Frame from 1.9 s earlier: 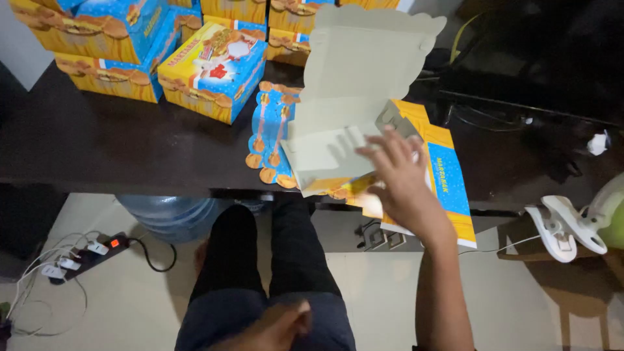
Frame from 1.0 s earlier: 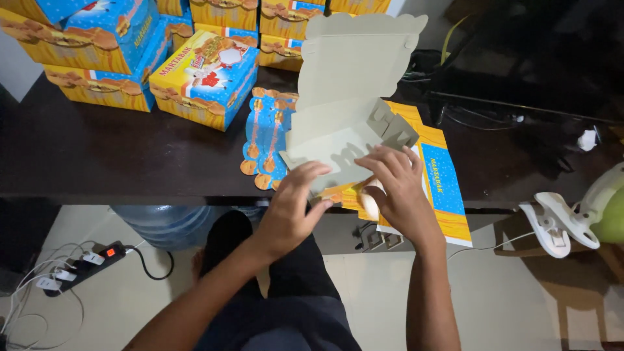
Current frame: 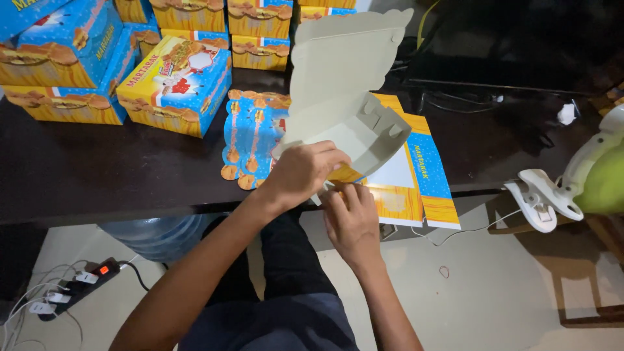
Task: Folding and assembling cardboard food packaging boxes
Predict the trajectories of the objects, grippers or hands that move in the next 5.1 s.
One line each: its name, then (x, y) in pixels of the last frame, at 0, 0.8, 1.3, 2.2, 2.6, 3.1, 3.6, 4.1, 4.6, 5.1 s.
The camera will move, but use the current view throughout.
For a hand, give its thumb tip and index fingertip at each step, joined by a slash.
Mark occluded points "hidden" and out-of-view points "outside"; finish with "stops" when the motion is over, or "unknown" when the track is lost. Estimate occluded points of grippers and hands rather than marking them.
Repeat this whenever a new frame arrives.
partly folded cardboard martabak box: (339, 112) (305, 117) (314, 122) (302, 126) (298, 128) (290, 119) (285, 113) (299, 89) (305, 94) (299, 93)
left hand: (340, 164)/(345, 165) (332, 162)/(344, 155) (349, 176)/(364, 175) (346, 183)/(357, 182) (342, 190)/(357, 179) (332, 183)/(354, 164) (329, 172)/(352, 153) (327, 145)/(344, 131) (332, 152)/(340, 131) (333, 156)/(344, 133)
right hand: (327, 203)/(326, 199) (343, 194)/(335, 189) (357, 186)/(353, 188) (362, 182)/(355, 186) (359, 180)/(352, 185) (341, 181)/(370, 159) (338, 172)/(349, 151) (333, 160)/(344, 123) (334, 158)/(351, 128) (330, 163)/(347, 136)

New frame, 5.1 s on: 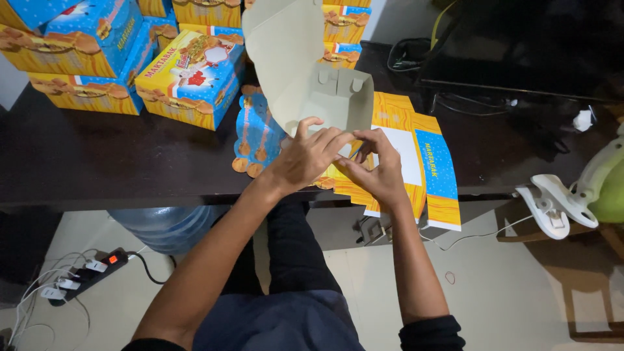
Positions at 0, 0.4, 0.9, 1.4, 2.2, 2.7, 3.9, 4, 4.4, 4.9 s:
left hand: (341, 155)/(354, 132) (342, 157)/(357, 134) (342, 159)/(357, 136) (347, 163)/(357, 136) (347, 165)/(355, 141) (346, 165)/(351, 144) stops
right hand: (339, 161)/(356, 135) (355, 153)/(361, 137) (351, 153)/(361, 139) (355, 153)/(359, 164) (348, 158)/(351, 162) (351, 159)/(351, 160) (350, 160)/(351, 162) (349, 161)/(351, 163) (349, 161)/(351, 163) (366, 149)/(364, 158)

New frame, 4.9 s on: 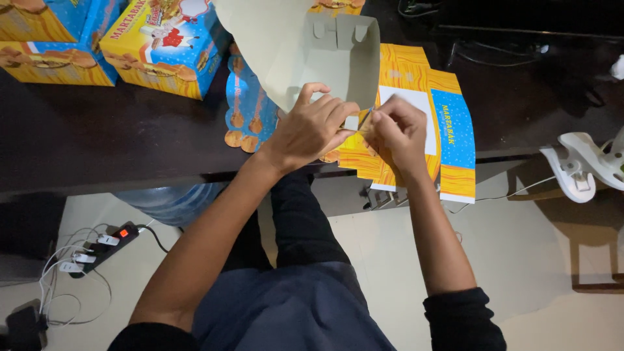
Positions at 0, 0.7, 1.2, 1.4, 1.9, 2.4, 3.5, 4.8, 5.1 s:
left hand: (353, 127)/(354, 110) (356, 128)/(361, 105) (356, 127)/(359, 104) (357, 126)/(359, 105) (353, 124)/(364, 99) (353, 125)/(367, 101) (354, 125)/(359, 110) (354, 111)/(349, 114) (360, 129)/(362, 115)
right hand: (376, 111)/(374, 121) (360, 115)/(370, 102) (361, 114)/(372, 107) (361, 114)/(371, 106) (358, 130)/(360, 124) (357, 127)/(359, 125) (357, 98)/(357, 90) (361, 109)/(358, 110) (363, 109)/(358, 106)

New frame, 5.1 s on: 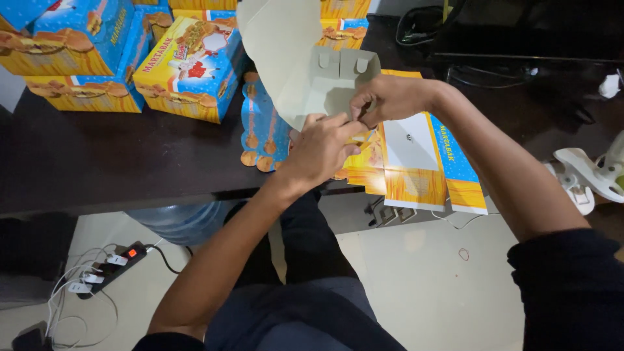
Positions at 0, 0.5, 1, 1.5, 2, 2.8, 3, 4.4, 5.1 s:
partly folded cardboard martabak box: (312, 76) (313, 72) (315, 73) (327, 74) (343, 81) (333, 86) (334, 87) (351, 73) (348, 72)
left hand: (360, 149)/(361, 136) (367, 139)/(364, 135) (376, 141)/(377, 102) (328, 124)/(331, 125) (351, 133)/(355, 134) (336, 142)/(344, 138) (337, 143)/(346, 142) (389, 132)/(377, 133) (404, 114)/(385, 125)
right hand: (363, 131)/(357, 129) (367, 110)/(363, 108) (375, 137)/(374, 91) (366, 141)/(373, 129) (362, 139)/(368, 138) (362, 146)/(364, 145) (355, 151)/(361, 151) (362, 150)/(365, 151) (370, 141)/(372, 143)

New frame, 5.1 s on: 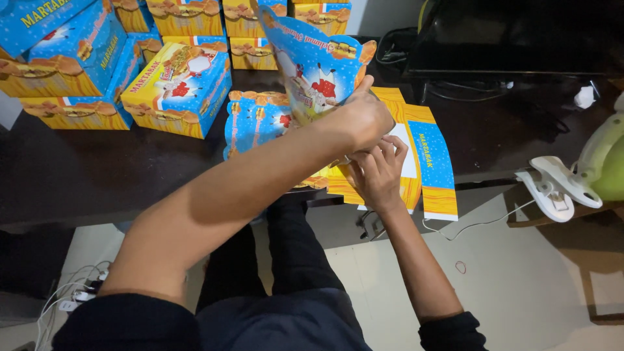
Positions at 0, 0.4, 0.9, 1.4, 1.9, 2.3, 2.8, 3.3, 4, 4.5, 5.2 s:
partly folded cardboard martabak box: (327, 90) (326, 95) (320, 97) (319, 108) (311, 106) (315, 105) (302, 109) (315, 116) (298, 103) (286, 98) (278, 113)
left hand: (382, 128)/(365, 138) (379, 124)/(370, 114) (358, 143)/(352, 142) (320, 136)/(308, 149) (305, 134)/(307, 143) (324, 151)/(332, 148) (256, 108)/(244, 89) (261, 87)/(257, 71) (305, 163)/(300, 125) (332, 108)/(329, 108) (300, 152)/(315, 160)
right hand: (349, 153)/(350, 154) (352, 154)/(358, 148) (366, 153)/(373, 151) (367, 134)/(365, 128) (367, 141)/(375, 111) (325, 159)/(328, 131) (280, 182)/(274, 150) (368, 100)/(395, 77) (323, 124)/(325, 115) (339, 140)/(340, 140) (318, 166)/(319, 166)

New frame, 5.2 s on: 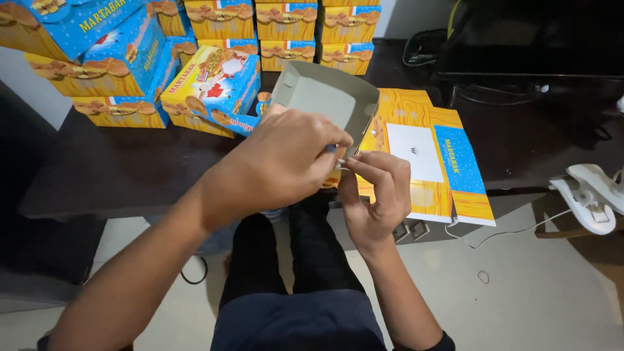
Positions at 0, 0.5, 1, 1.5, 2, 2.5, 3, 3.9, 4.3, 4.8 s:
partly folded cardboard martabak box: (312, 112) (306, 123) (302, 129) (302, 132) (299, 133) stops
left hand: (333, 150)/(346, 158) (332, 180)/(342, 160) (338, 191)/(351, 176) (336, 195)/(352, 180) (334, 191)/(346, 178) (338, 192)/(347, 181) (335, 193)/(349, 184) (333, 197)/(346, 187) (333, 194)/(347, 190) (339, 206)/(346, 189)
right hand: (348, 164)/(350, 164) (354, 182)/(355, 182) (356, 190)/(357, 188) (353, 191)/(354, 189) (352, 193)/(350, 188) (353, 190)/(352, 186) (356, 191)/(354, 188) (354, 192)/(357, 190) (353, 187)/(355, 189) (356, 187)/(362, 184)

